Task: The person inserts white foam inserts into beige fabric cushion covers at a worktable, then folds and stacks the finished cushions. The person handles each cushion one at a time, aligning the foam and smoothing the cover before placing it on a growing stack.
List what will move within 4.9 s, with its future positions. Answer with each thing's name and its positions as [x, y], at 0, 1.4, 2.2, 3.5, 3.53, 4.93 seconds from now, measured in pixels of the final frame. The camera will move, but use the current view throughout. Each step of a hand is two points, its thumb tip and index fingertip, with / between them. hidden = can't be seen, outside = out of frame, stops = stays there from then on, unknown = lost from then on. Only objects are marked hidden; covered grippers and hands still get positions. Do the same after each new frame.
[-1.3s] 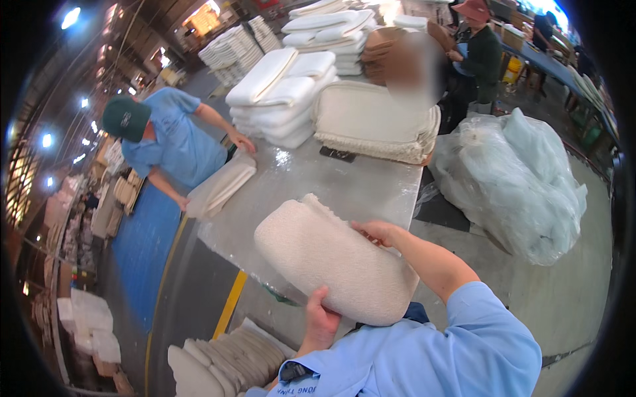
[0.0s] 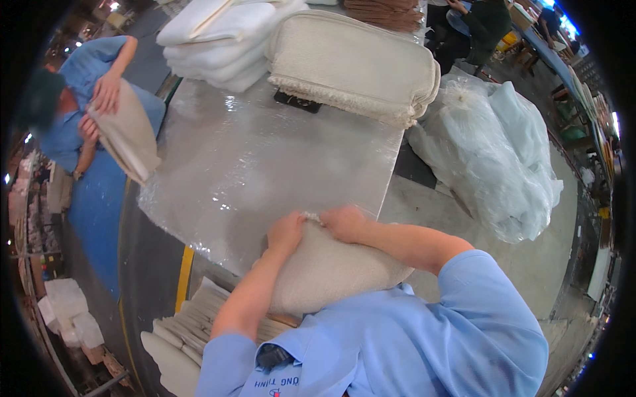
beige covered cushion with frayed edge: [328, 270] [333, 265] [330, 267] [342, 269] [342, 268] [329, 259]
left hand: [303, 215]/[299, 218] [284, 250]/[286, 238] [305, 267]/[299, 247] [317, 234]/[313, 232] [317, 234]/[313, 232] [323, 279]/[319, 257]
right hand: [328, 226]/[327, 221] [372, 221]/[364, 216] [352, 259]/[353, 235] [334, 221]/[338, 222] [334, 221]/[338, 222] [333, 284]/[326, 257]

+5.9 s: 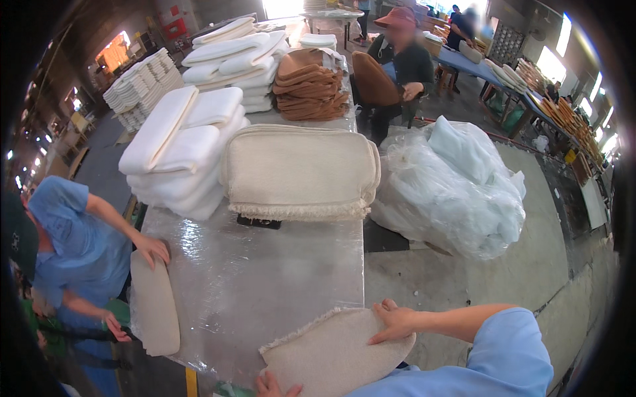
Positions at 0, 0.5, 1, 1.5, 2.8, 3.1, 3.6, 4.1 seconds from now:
beige covered cushion with frayed edge: [336, 352] [339, 353] [342, 352] [321, 348] [298, 333] [283, 361] [290, 338] outside
left hand: [300, 386]/[270, 373] [290, 376]/[263, 368] [286, 375]/[268, 369] [256, 369]/[266, 366] [209, 372]/[212, 360] outside/[208, 393] outside outside
right hand: [369, 342]/[377, 305] [358, 331]/[381, 312] [357, 325]/[382, 318] [388, 294]/[372, 301] [394, 232]/[357, 252] [346, 249]/[323, 268] [337, 289]/[306, 293] [354, 321]/[322, 300]

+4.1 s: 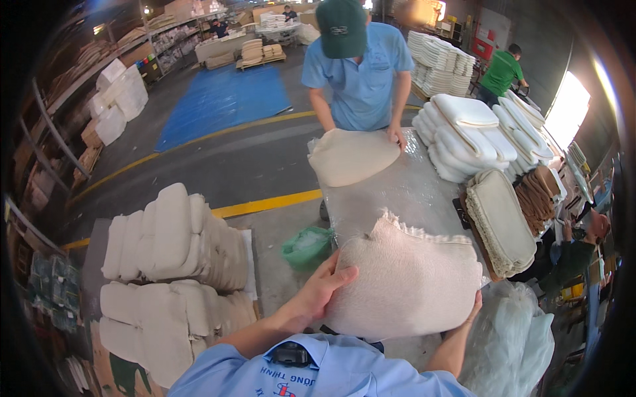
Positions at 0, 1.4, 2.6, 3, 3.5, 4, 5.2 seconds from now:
beige covered cushion with frayed edge: [405, 281] [250, 295] [193, 332] [178, 340] [176, 333] [180, 317] hidden
finished beige cushion: [164, 330] [166, 338] [146, 323] [149, 326] [149, 326] [149, 326] hidden
left hand: [356, 268]/[361, 247] [159, 373]/[163, 377] [136, 358]/[143, 357] [178, 381]/[182, 377] [172, 377]/[176, 371] [228, 357]/[230, 355] [449, 193]/[446, 193]
right hand: [476, 288]/[472, 266] [329, 298]/[314, 290] [153, 268]/[159, 257] [193, 297]/[205, 290] [236, 323]/[242, 314] [366, 385]/[377, 380] [500, 273]/[497, 268]

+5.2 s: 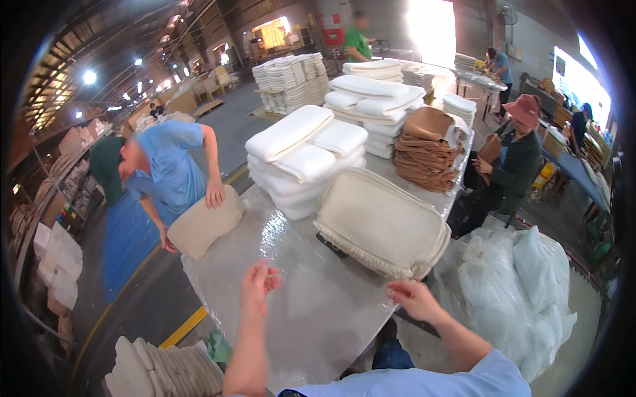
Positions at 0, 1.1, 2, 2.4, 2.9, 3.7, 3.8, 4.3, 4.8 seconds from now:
white foam insert: [289, 131] [294, 126] [287, 314] [287, 343] [300, 342] [300, 342] [298, 342] [299, 343] [306, 343]
left hand: [264, 264]/[269, 260] [257, 132]/[260, 138] [205, 348]/[207, 342] [224, 360]/[228, 354] [223, 342]/[226, 344] [233, 331]/[229, 327] [235, 327]/[228, 324] [248, 330]/[235, 317] [284, 333]/[286, 314]
right hand: [392, 295]/[389, 288] [379, 239]/[374, 240] [358, 284]/[340, 295] [342, 341]/[341, 337] [361, 324]/[369, 318] [379, 253]/[380, 246] [375, 251]/[376, 244] [397, 223]/[395, 229] [395, 221]/[394, 226]

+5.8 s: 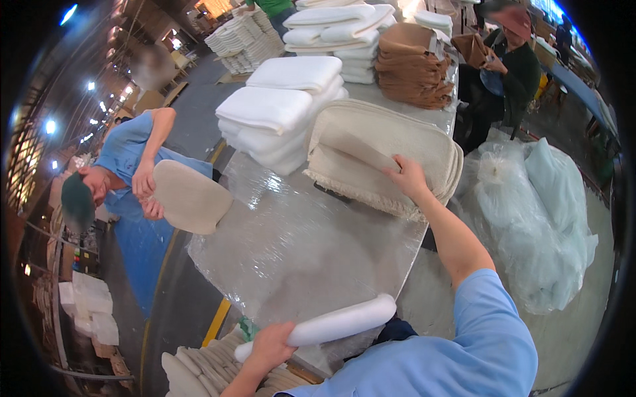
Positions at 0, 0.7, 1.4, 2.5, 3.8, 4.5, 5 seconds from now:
white foam insert: [318, 328] [327, 331] [334, 342] stops
beige fabric cushion cover: [376, 157] [336, 230] [330, 285] [307, 285] [344, 356] [358, 372] outside
left hand: [300, 344]/[294, 334] [300, 354]/[300, 348] [307, 357]/[304, 323] [251, 300]/[271, 271] [281, 332]/[301, 322] [301, 362]/[309, 353] [292, 390]/[306, 383]
right hand: [384, 166]/[391, 162] [345, 228]/[351, 223] [313, 263]/[315, 253] [348, 267]/[340, 260] [377, 378]/[386, 366] [295, 338]/[296, 336] [331, 390]/[329, 385]

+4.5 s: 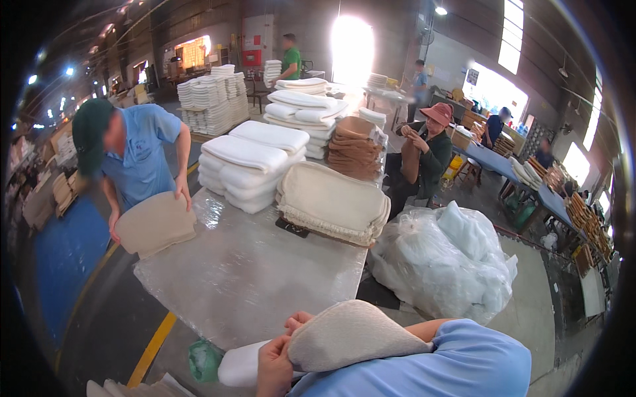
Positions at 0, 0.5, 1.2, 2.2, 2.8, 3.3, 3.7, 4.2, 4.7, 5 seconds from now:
white foam insert: [248, 364] [248, 364] [248, 364] [248, 364] [298, 355] [333, 346] [357, 337] hidden hidden hidden
beige fabric cushion cover: [356, 335] [374, 347] [366, 347] [273, 354] [264, 365] [264, 364] [273, 357] [272, 356] [263, 338] [254, 342]
left hand: [299, 341]/[304, 335] [306, 360]/[315, 354] [295, 358]/[307, 353] [238, 378]/[243, 372] [225, 369]/[224, 361] [237, 354]/[237, 347] [233, 352]/[232, 344] [234, 360]/[233, 350] [237, 364]/[234, 351] [238, 357]/[239, 343]
right hand: [288, 321]/[282, 328] [350, 335]/[341, 343] [324, 338]/[316, 348] [250, 367]/[249, 367] [222, 357]/[218, 356] [214, 350]/[217, 352] [293, 339]/[291, 339] [302, 343]/[298, 332] [310, 323]/[305, 314] [309, 345]/[305, 335]

